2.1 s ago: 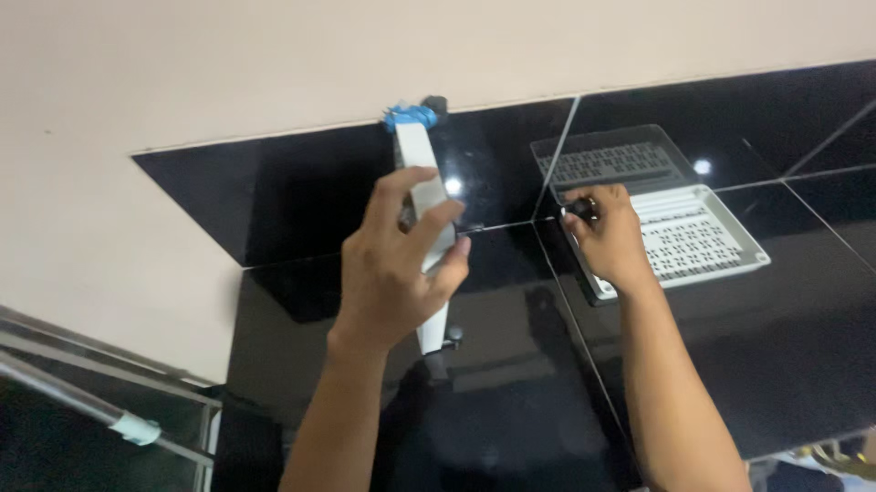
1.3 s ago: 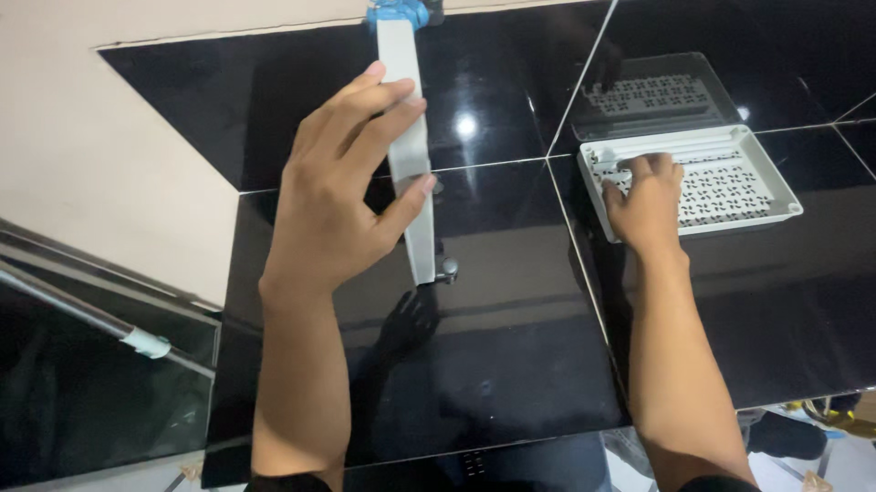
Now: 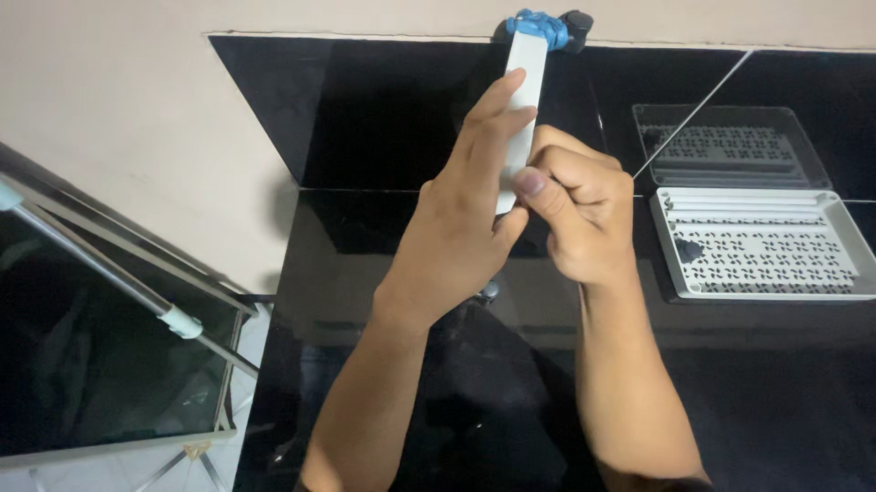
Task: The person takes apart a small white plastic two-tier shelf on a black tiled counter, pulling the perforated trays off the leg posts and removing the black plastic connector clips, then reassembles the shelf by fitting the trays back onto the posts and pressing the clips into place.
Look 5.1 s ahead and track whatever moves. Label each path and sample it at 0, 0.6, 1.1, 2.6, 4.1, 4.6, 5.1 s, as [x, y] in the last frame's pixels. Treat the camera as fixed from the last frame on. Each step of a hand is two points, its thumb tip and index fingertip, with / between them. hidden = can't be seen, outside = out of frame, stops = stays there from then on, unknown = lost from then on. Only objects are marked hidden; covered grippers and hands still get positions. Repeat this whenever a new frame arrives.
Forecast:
white perforated tray with blue tie: [515, 137] [481, 155] [466, 158] [487, 148] [487, 148] [490, 162] [490, 208]
black caster wheel: [489, 291] [489, 291] [489, 291] [489, 291] [527, 269] [528, 263] [548, 260]
left hand: [525, 198]/[527, 106] [463, 185]/[448, 94] [414, 147]/[366, 69] [683, 253]/[689, 236] [520, 271]/[529, 259] [514, 267]/[532, 242] [536, 255]/[550, 231]
right hand: [516, 172]/[528, 201] [525, 174]/[546, 214] [611, 125]/[599, 167] [711, 251]/[703, 242] [565, 262]/[575, 252] [518, 273]/[532, 253] [534, 264]/[547, 245]

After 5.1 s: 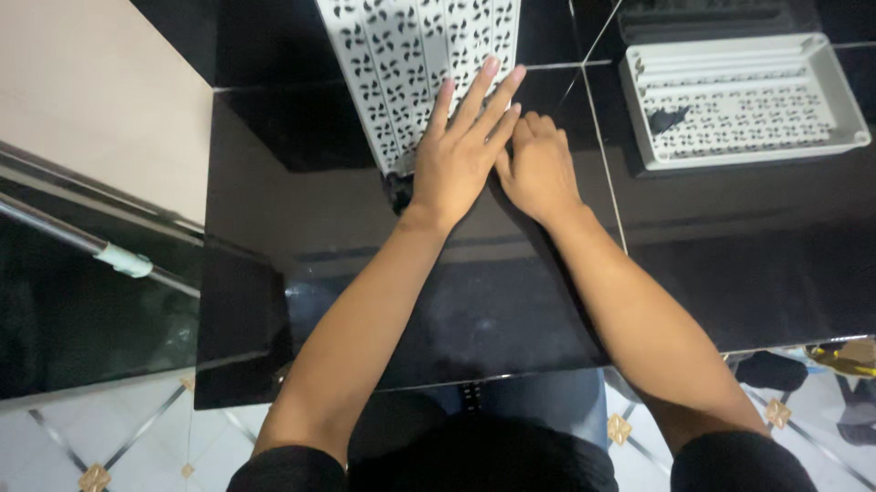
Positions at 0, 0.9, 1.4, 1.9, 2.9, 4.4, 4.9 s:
white perforated tray with blue tie: [427, 61] [408, 19] [408, 19] [408, 19] [439, 49] [452, 77] [454, 88]
black caster wheel: [511, 140] [558, 123] [706, 129] [681, 142] stops
small black connector clip: hidden hidden [484, 129] [484, 129] [511, 128] hidden hidden
left hand: [497, 135]/[510, 104] [541, 136]/[546, 105] [620, 143]/[629, 127] [610, 138]/[611, 131] [407, 148]/[385, 122] [448, 137]/[394, 138] [448, 137]/[393, 136]
right hand: [497, 149]/[511, 127] [541, 131]/[551, 106] [684, 131]/[692, 114] [696, 105]/[721, 93] [510, 137]/[523, 140] [504, 144]/[520, 151] [518, 147]/[524, 160]

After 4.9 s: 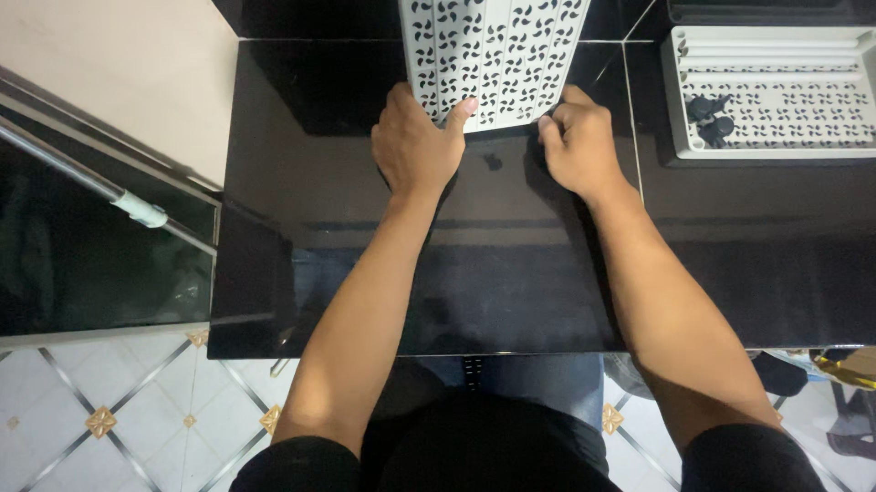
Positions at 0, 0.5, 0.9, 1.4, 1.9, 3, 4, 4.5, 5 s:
white perforated tray with blue tie: [490, 48] [492, 32] [483, 40] [478, 36] [500, 25] [483, 39] [523, 3] [553, 23] [537, 37]
left hand: [475, 104]/[418, 98] [474, 103]/[419, 97] [468, 109]/[420, 100] [462, 109]/[421, 100] [471, 105]/[438, 103] [458, 103]/[422, 118] [467, 108]/[452, 104] [481, 117]/[451, 112] [481, 118]/[452, 117]
right hand: [545, 121]/[550, 135] [544, 123]/[544, 133] [540, 121]/[541, 135] [531, 109]/[542, 140] [549, 95]/[551, 79] [547, 112]/[545, 105] [565, 108]/[549, 93] [567, 119]/[557, 95] [565, 108]/[559, 86]

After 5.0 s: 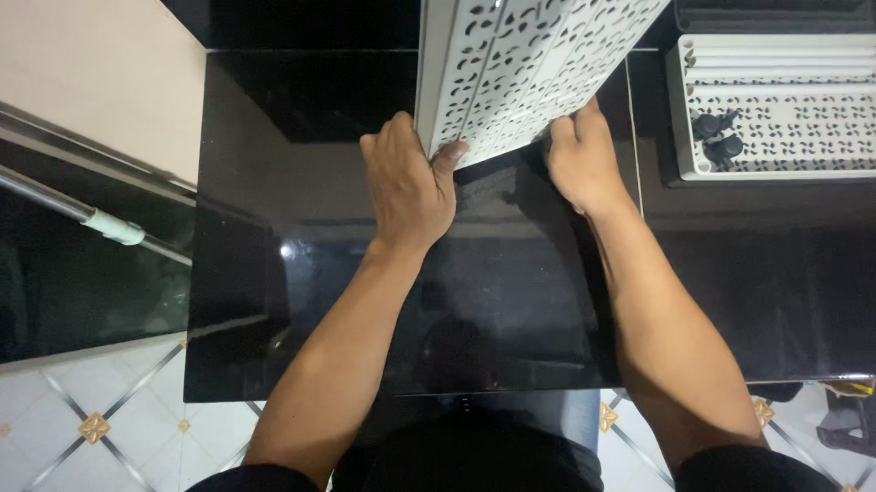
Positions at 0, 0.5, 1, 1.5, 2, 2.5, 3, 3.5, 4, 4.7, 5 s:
white perforated tray with blue tie: [527, 61] [511, 55] [489, 58] [471, 63] [464, 71] [466, 80] [478, 71] [485, 76] [473, 76] outside outside
left hand: [466, 143]/[436, 135] [453, 137]/[433, 127] [440, 130]/[433, 121] [424, 120]/[361, 93] [533, 122]/[557, 103] [526, 125]/[557, 105] [526, 129]/[560, 116] [526, 134]/[564, 120] [518, 142]/[574, 98] [657, 186]/[674, 124] [699, 189]/[706, 113]
right hand: [560, 118]/[554, 93] [568, 111]/[567, 102] [559, 101]/[553, 135] [538, 131]/[552, 145] [524, 146]/[527, 132] [521, 153]/[522, 139] [527, 158]/[532, 150] [534, 162]/[536, 155] [527, 170]/[539, 174] [750, 125]/[759, 131] [719, 157]/[727, 155]

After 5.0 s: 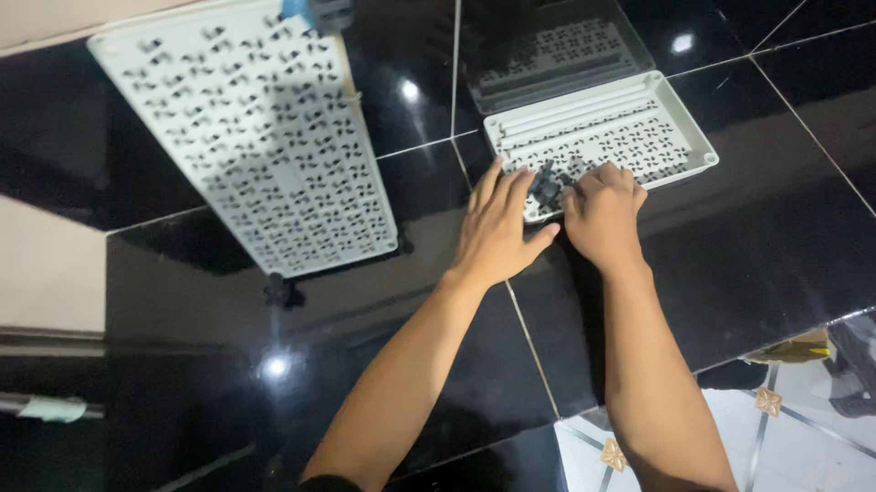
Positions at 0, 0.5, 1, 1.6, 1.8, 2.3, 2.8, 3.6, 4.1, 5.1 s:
white perforated tray with blue tie: [267, 150] [267, 150] [267, 150] [330, 133] [330, 135] [326, 146] [341, 153] [297, 163] [315, 185] [315, 130]
black caster wheel: [279, 291] [279, 291] [297, 293] [318, 295] [318, 290] [321, 291] [312, 290] [401, 242] [600, 168] [569, 184]
left hand: [552, 229]/[529, 170] [545, 222]/[519, 163] [311, 244]/[274, 225] [308, 255]/[300, 248] [313, 261]/[301, 254] [311, 265]/[301, 256] [310, 251]/[296, 237] [312, 276]/[291, 267] [443, 284]/[436, 258] [349, 250]/[335, 236]
right hand: [568, 195]/[575, 191] [568, 190]/[570, 182] [539, 190]/[550, 186] [312, 302]/[328, 274] [313, 306]/[326, 275] [315, 305]/[334, 280] [311, 311]/[323, 293] [416, 253]/[405, 230] [587, 176]/[602, 160] [390, 232]/[410, 195]

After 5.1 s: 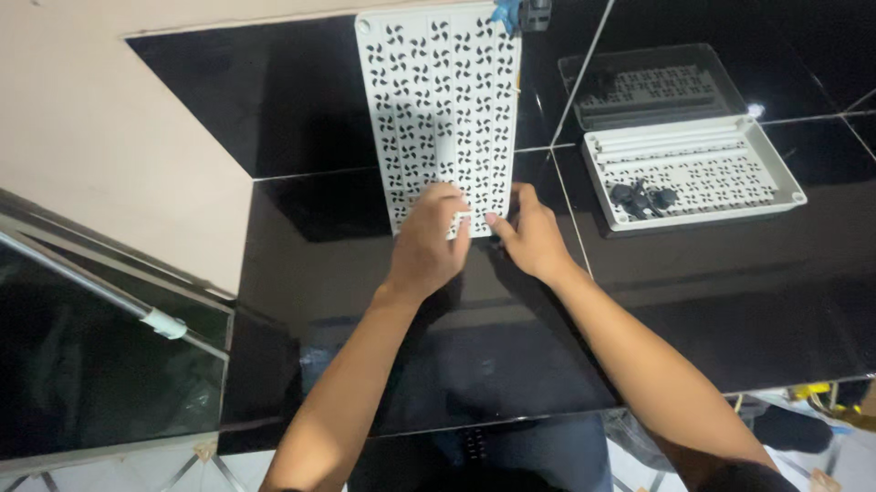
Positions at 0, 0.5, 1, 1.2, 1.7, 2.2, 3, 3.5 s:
white perforated tray with blue tie: [442, 123] [455, 120] [461, 126] [462, 129] [467, 126] [466, 136] [469, 117] [463, 111]
small black connector clip: hidden hidden [425, 250] [425, 246] hidden hidden [450, 232] [461, 223]
left hand: [463, 221]/[459, 204] [415, 221]/[400, 213] [427, 232]/[411, 228] [429, 233]/[408, 227] [431, 235]/[414, 231] [430, 235]/[418, 232] [425, 229]/[404, 202] [430, 237]/[395, 193]
right hand: [487, 219]/[509, 191] [497, 196]/[514, 176] [429, 257]/[453, 257] [424, 254]/[439, 254] [429, 253]/[437, 246] [431, 254]/[437, 254] [446, 231]/[457, 236] [453, 223]/[466, 230]

